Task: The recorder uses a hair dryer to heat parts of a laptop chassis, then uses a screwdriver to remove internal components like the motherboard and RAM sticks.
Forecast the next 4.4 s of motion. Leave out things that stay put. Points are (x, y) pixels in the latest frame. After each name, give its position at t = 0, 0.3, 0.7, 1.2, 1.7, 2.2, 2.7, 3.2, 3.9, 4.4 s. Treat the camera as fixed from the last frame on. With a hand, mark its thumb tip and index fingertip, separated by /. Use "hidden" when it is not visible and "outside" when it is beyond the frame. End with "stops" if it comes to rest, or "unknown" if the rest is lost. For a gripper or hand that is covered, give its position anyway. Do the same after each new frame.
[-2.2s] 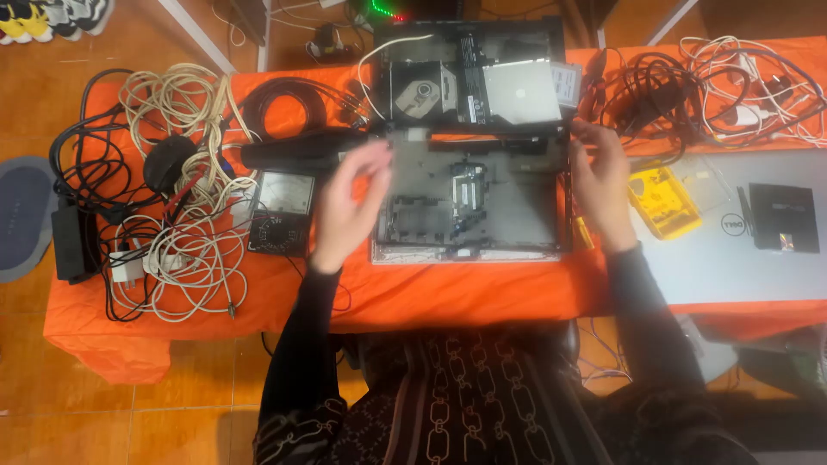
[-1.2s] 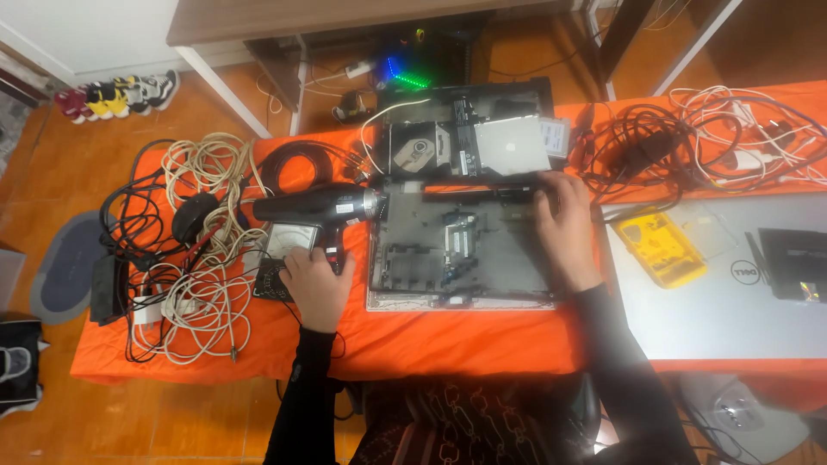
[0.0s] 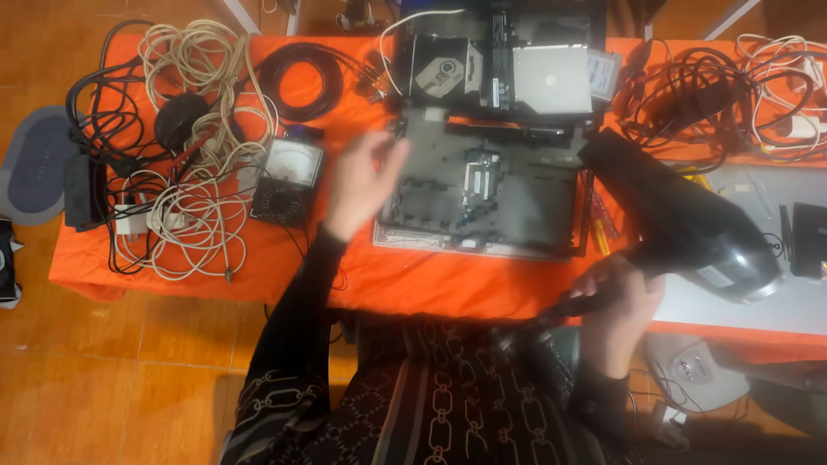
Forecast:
black hair dryer: (685, 220) (703, 190) (673, 154) (665, 127) (678, 70) (555, 85) (493, 141) (424, 193) (422, 181) (407, 125)
laptop bottom case with grey interior: (485, 185) (485, 185) (484, 192) (497, 203) (460, 114) (380, 21) (350, 21) (333, 32) (378, 51) (352, 57)
left hand: (404, 146)/(388, 137) (411, 140)/(383, 156) (403, 138)/(392, 141) (412, 133)/(443, 140) (317, 51)/(359, 57) (281, 79)/(297, 77) (261, 80)/(276, 71) (254, 93)/(244, 79) (277, 100)/(302, 80) (224, 113)/(265, 64)
right hand: (623, 263)/(619, 264) (639, 234)/(643, 231) (618, 209)/(624, 203) (612, 186)/(615, 182) (619, 150)/(618, 136) (528, 145)/(532, 142) (480, 188)/(485, 170) (499, 189)/(473, 154) (476, 209)/(454, 138) (423, 180)/(416, 145)

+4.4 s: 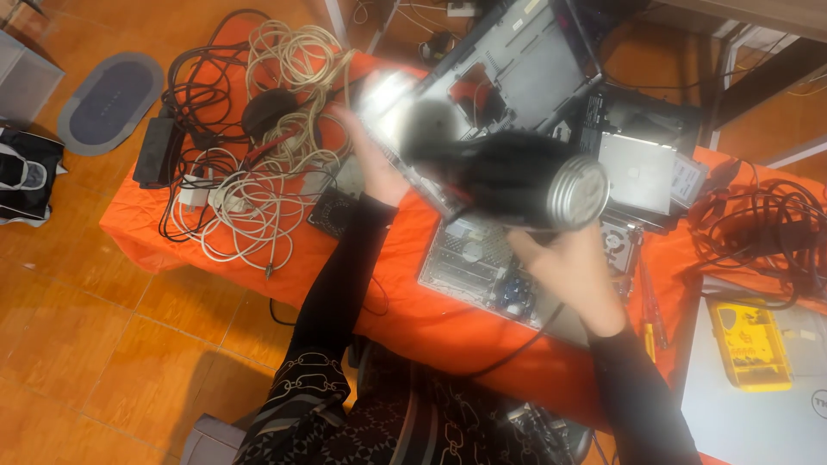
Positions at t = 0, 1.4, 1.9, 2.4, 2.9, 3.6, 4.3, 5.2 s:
black hair dryer: (514, 178) (569, 158) (602, 196) (593, 236) (547, 258) (630, 219) (750, 129) (609, 137)
laptop bottom case with grey interior: (488, 103) (474, 101) (480, 103) (468, 102) (471, 99) (464, 106) (485, 126) (472, 126)
left hand: (330, 111)/(379, 75) (311, 106)/(362, 72) (317, 106)/(361, 75) (297, 110)/(340, 76) (307, 113)/(333, 74) (297, 109)/(336, 80) (311, 102)/(359, 83) (321, 111)/(369, 88)
right hand: (512, 234)/(515, 198) (537, 218)/(539, 181) (555, 227)/(564, 196) (554, 255)/(548, 234) (530, 266)/(527, 262) (591, 237)/(592, 217) (657, 164)/(700, 141) (573, 186)/(604, 139)

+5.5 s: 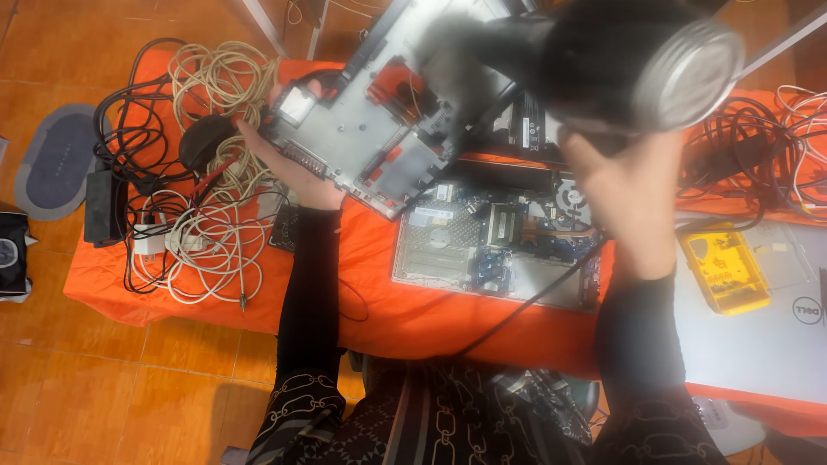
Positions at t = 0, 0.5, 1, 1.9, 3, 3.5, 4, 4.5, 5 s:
black hair dryer: (607, 65) (626, 57) (534, 94) (634, 32) (645, 32) (642, 30) (599, 43) (527, 74) (529, 71)
laptop bottom case with grey interior: (407, 97) (395, 88) (390, 89) (411, 105) (413, 104) (415, 113) (407, 105) (398, 100) (400, 99)
left hand: (239, 124)/(281, 89) (259, 139)/(255, 102) (234, 137)/(280, 97) (239, 126)/(280, 90) (248, 122)/(286, 91) stops
right hand: (571, 133)/(582, 95) (591, 125)/(606, 91) (535, 162)/(530, 134) (575, 107)/(600, 68) (580, 104)/(604, 67) (581, 104)/(610, 63) (559, 113)/(583, 66) (502, 140)/(507, 92) (506, 133)/(513, 90)

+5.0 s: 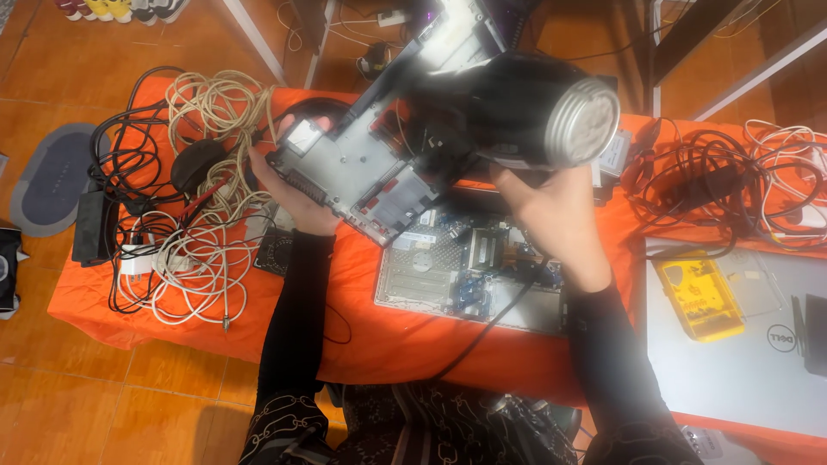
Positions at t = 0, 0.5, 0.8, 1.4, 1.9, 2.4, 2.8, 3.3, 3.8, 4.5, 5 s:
black hair dryer: (517, 110) (525, 105) (521, 106) (495, 129) (551, 101) (632, 82) (635, 85) (492, 133) (422, 189) (418, 178) (483, 208)
laptop bottom case with grey interior: (398, 129) (397, 130) (392, 129) (374, 119) (379, 119) (405, 134) (415, 145) (391, 141) (398, 121) (368, 120) (372, 119)
left hand: (251, 153)/(292, 119) (245, 152)/(289, 118) (240, 156)/(281, 120) (218, 160)/(263, 124) (217, 159)/(257, 123) (236, 159)/(280, 123) (249, 159)/(291, 128) (245, 160)/(275, 118) (258, 161)/(300, 125) (221, 168)/(263, 125) (222, 162)/(255, 120)
right hand: (496, 167)/(503, 126) (505, 164)/(514, 122) (500, 166)/(504, 132) (493, 192)/(492, 163) (531, 161)/(544, 129) (572, 144)/(588, 133) (562, 141)/(620, 102) (459, 189)/(468, 152) (421, 236)/(408, 210) (438, 236)/(427, 199) (476, 256)/(475, 226)

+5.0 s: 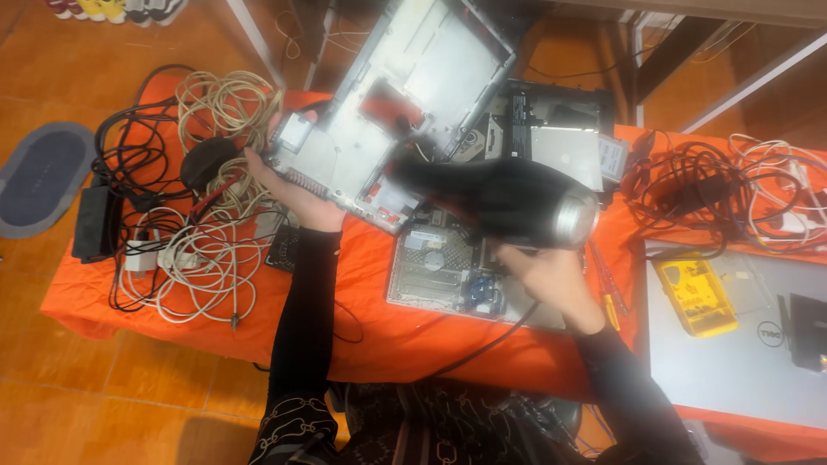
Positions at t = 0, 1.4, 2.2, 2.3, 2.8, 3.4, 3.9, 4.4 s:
black hair dryer: (504, 200) (503, 220) (524, 210) (524, 211) (524, 210) (520, 211) (522, 213) (527, 211)
laptop bottom case with grey interior: (394, 116) (409, 119) (406, 123) (407, 121) (409, 127) stops
left hand: (247, 153)/(281, 114) (322, 155)/(267, 138) (274, 161)/(299, 125) (306, 159)/(290, 127) (271, 164)/(296, 125) (262, 161)/(296, 124) (263, 162)/(295, 124) (270, 161)/(298, 125)
right hand: (497, 246)/(497, 217) (496, 263)/(496, 256) (509, 252)/(513, 243) (508, 251)/(515, 241) (508, 253)/(512, 245) (505, 255)/(507, 251) (505, 257)/(510, 248) (509, 253)/(512, 246)

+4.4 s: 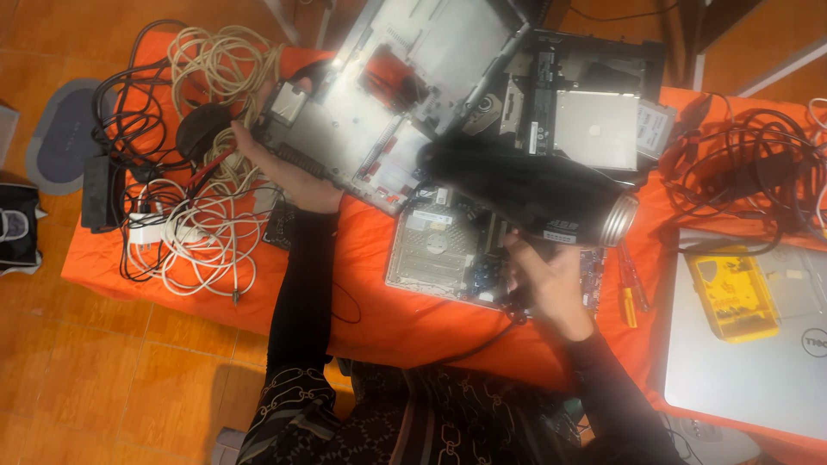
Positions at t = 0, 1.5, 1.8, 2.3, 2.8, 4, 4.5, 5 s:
black hair dryer: (536, 194) (606, 180) (646, 178) (637, 173) (531, 201) (482, 160) (448, 162) (437, 178)
laptop bottom case with grey interior: (401, 90) (418, 113) (415, 114) (413, 117) (403, 96) (401, 91) (411, 90) (427, 91)
left hand: (238, 135)/(272, 89) (309, 144)/(246, 101) (288, 148)/(248, 117) (232, 142)/(269, 98) (312, 141)/(238, 122) (239, 128)/(279, 85) (247, 128)/(292, 89) (264, 126)/(313, 91)
right hand: (511, 242)/(516, 233) (555, 221)/(559, 219) (591, 216)/(590, 213) (581, 214)/(580, 212) (506, 251)/(510, 243) (471, 216)/(459, 173) (445, 219)/(438, 178) (425, 226)/(411, 196)

